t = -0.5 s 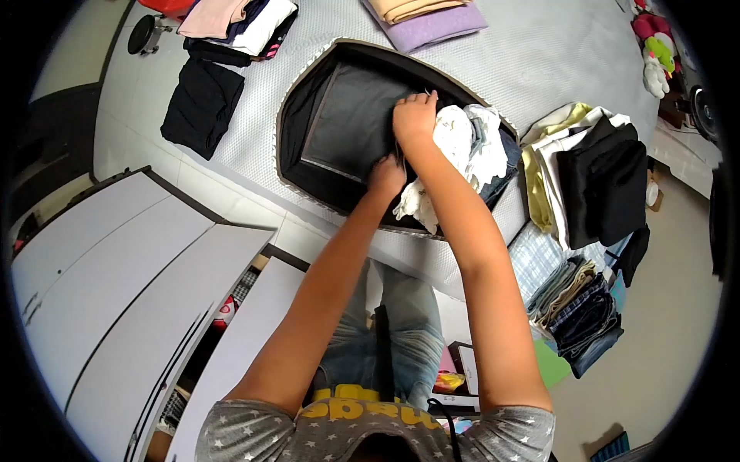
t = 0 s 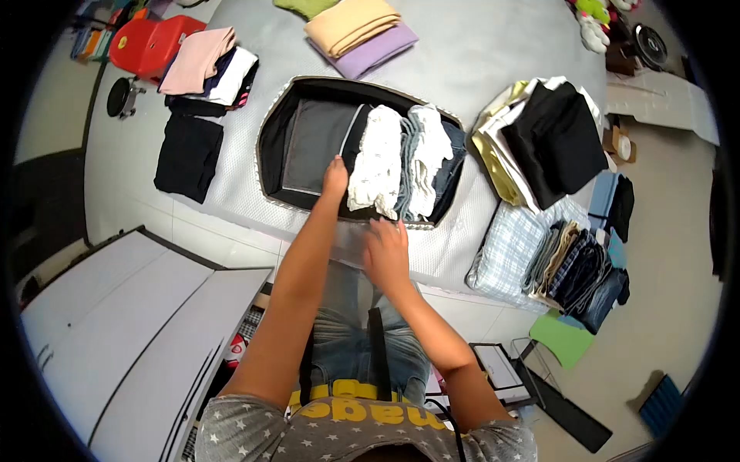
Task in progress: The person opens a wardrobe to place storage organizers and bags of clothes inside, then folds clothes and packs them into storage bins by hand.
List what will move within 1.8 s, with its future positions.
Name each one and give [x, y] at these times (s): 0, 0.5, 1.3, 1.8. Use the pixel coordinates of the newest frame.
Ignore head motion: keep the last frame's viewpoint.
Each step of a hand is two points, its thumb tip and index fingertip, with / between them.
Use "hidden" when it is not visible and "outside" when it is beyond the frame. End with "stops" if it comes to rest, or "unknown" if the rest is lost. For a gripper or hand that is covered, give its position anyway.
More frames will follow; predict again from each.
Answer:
dark fabric bin divider panel: [356, 139] [331, 146] hidden hidden
left hand: [337, 154]/[339, 162] [312, 147]/[329, 155] [452, 233]/[456, 229] [591, 310]/[604, 297]
right hand: [370, 248]/[369, 233] [388, 267]/[386, 254] [475, 311]/[479, 301] [601, 335]/[609, 337]

